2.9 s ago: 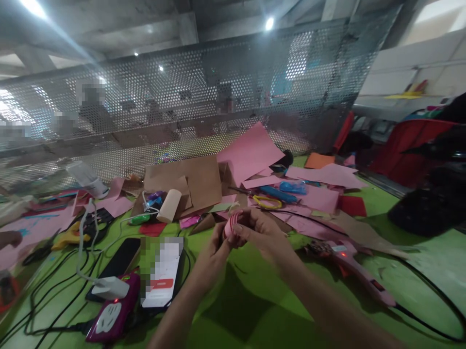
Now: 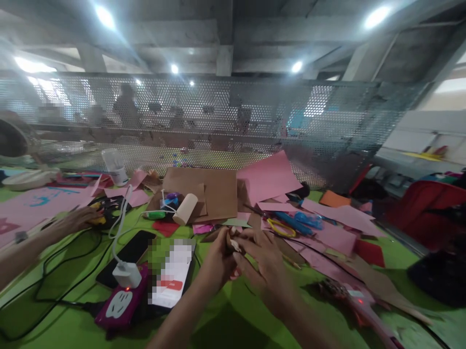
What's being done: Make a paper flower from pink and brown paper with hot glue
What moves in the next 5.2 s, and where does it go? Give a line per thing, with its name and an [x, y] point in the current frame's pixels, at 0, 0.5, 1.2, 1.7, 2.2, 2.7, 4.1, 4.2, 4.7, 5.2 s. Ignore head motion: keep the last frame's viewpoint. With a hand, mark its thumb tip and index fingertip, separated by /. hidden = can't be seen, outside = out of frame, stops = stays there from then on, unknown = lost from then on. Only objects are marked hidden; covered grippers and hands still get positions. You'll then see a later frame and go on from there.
rolled brown paper flower core: [232, 241] [238, 248] [236, 243] [235, 243] [238, 249] [242, 255] [237, 252] [237, 254] [238, 258] [240, 254]
left hand: [243, 256]/[240, 239] [257, 258]/[249, 242] [248, 252]/[246, 243] [245, 256]/[246, 237] [250, 262]/[249, 248] [243, 269]/[250, 249] [249, 271]/[247, 249] [247, 273]/[247, 250] [248, 278]/[253, 256] [245, 270]/[249, 254]
right hand: [237, 251]/[228, 244] [244, 245]/[236, 248] [249, 244]/[244, 242] [242, 253]/[231, 242] [244, 247]/[240, 243] [247, 253]/[246, 258] [249, 251]/[243, 249] [248, 253]/[242, 253] [244, 255]/[243, 259] [244, 254]/[246, 261]

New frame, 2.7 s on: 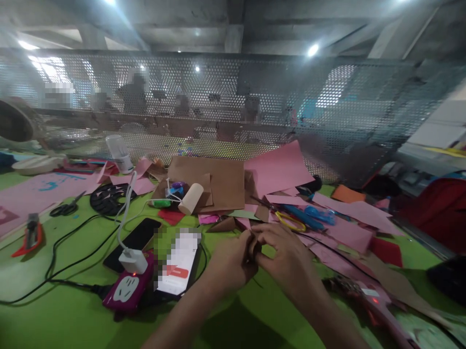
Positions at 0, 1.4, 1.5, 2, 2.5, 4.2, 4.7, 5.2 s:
left hand: [252, 262]/[261, 242] [260, 265]/[257, 243] [257, 267]/[257, 244] [258, 272]/[264, 250] [254, 264]/[259, 248] [259, 261]/[261, 243] [256, 269]/[263, 252] [258, 258]/[256, 246]
right hand: [257, 247]/[256, 251] [261, 245]/[254, 243] [259, 247]/[253, 247] [254, 249]/[254, 252] [254, 248]/[257, 255] [259, 250]/[251, 238] [256, 254]/[253, 251] [261, 246]/[257, 240]

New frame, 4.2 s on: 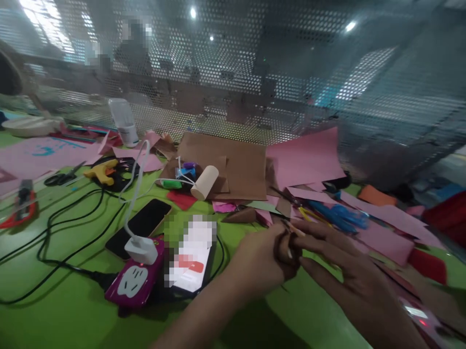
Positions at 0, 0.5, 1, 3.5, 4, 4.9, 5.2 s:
rolled brown paper flower core: [288, 248] [287, 258] [285, 247] [288, 252] [288, 252] [289, 249] [288, 253]
left hand: [295, 269]/[298, 247] [289, 276]/[300, 259] [291, 264]/[291, 251] [303, 273]/[301, 244] [301, 274]/[300, 242] [311, 275]/[303, 247] [301, 275]/[310, 245]
right hand: [299, 258]/[289, 242] [294, 261]/[292, 258] [306, 255]/[300, 247] [292, 257]/[288, 248] [292, 258]/[289, 248] [306, 257]/[303, 246] [300, 259]/[293, 251]

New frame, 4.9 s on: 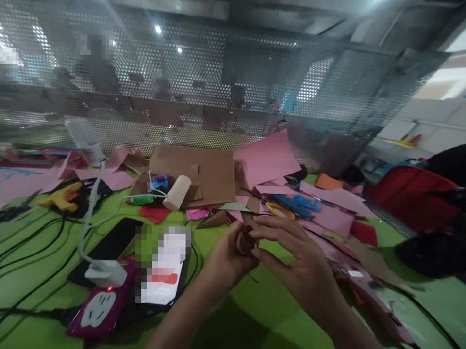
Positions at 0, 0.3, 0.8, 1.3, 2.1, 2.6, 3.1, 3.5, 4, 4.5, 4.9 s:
curled pink paper petals: hidden hidden hidden hidden hidden hidden [237, 256] [234, 252] [252, 223] [255, 224] [256, 225]
rolled brown paper flower core: [245, 240] [248, 244] [249, 249] [249, 254] [244, 244] [246, 249] [220, 223] [211, 217] [222, 225] [230, 228] [235, 235]
left hand: [264, 259]/[257, 236] [260, 261]/[264, 233] [255, 262]/[262, 238] [257, 269]/[263, 249] [261, 262]/[255, 244] [258, 267]/[263, 247] [243, 234]/[231, 220] [232, 223]/[221, 214] [246, 231]/[238, 220] [251, 239]/[246, 226] [247, 243]/[247, 231]
right hand: [257, 244]/[253, 235] [257, 247]/[249, 241] [257, 253]/[251, 256] [260, 252]/[250, 253] [258, 246]/[250, 244] [253, 250]/[248, 255] [262, 235]/[253, 229] [233, 263]/[232, 241] [255, 230]/[261, 229] [254, 235]/[255, 221] [259, 234]/[259, 235]

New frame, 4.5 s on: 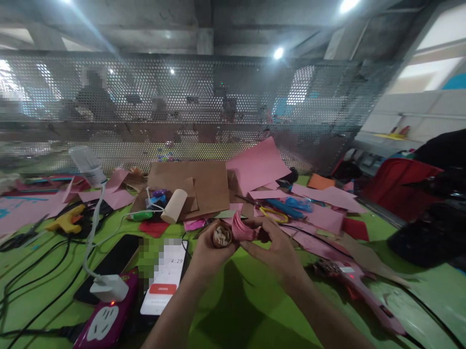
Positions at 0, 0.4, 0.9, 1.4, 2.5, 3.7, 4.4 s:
curled pink paper petals: [242, 229] [244, 229] [242, 231] [242, 232] [242, 231] [232, 232] [240, 235]
rolled brown paper flower core: [221, 235] [227, 241] [232, 243] hidden hidden [227, 256] [236, 259]
left hand: [241, 243]/[236, 231] [239, 248]/[238, 236] [249, 250]/[243, 234] [244, 240]/[247, 234] [240, 232]/[244, 247] [233, 229]/[239, 239] [244, 235]/[247, 237]
right hand: [244, 239]/[243, 226] [248, 238]/[248, 239] [246, 239]/[245, 241] [243, 241]/[251, 249] [236, 249]/[238, 251] [237, 249]/[232, 252] [234, 249]/[236, 255]

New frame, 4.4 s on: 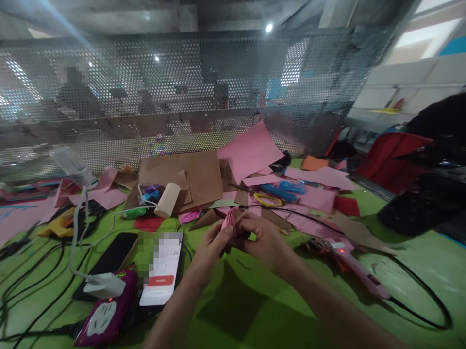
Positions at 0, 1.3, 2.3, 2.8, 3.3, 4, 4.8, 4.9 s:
curled pink paper petals: [230, 222] [231, 226] [231, 223] [231, 224] [228, 222] [225, 215] stops
left hand: [234, 222]/[239, 223] [232, 222]/[236, 227] [232, 223]/[238, 216] [232, 223]/[237, 219] [231, 221]/[236, 220] [227, 217]/[231, 216] unknown
right hand: [225, 236]/[227, 242] [225, 244]/[228, 248] [229, 239]/[228, 243] [228, 244]/[226, 247] [232, 239]/[230, 238] [231, 238]/[227, 241] [235, 237]/[228, 240] [235, 239]/[228, 243]

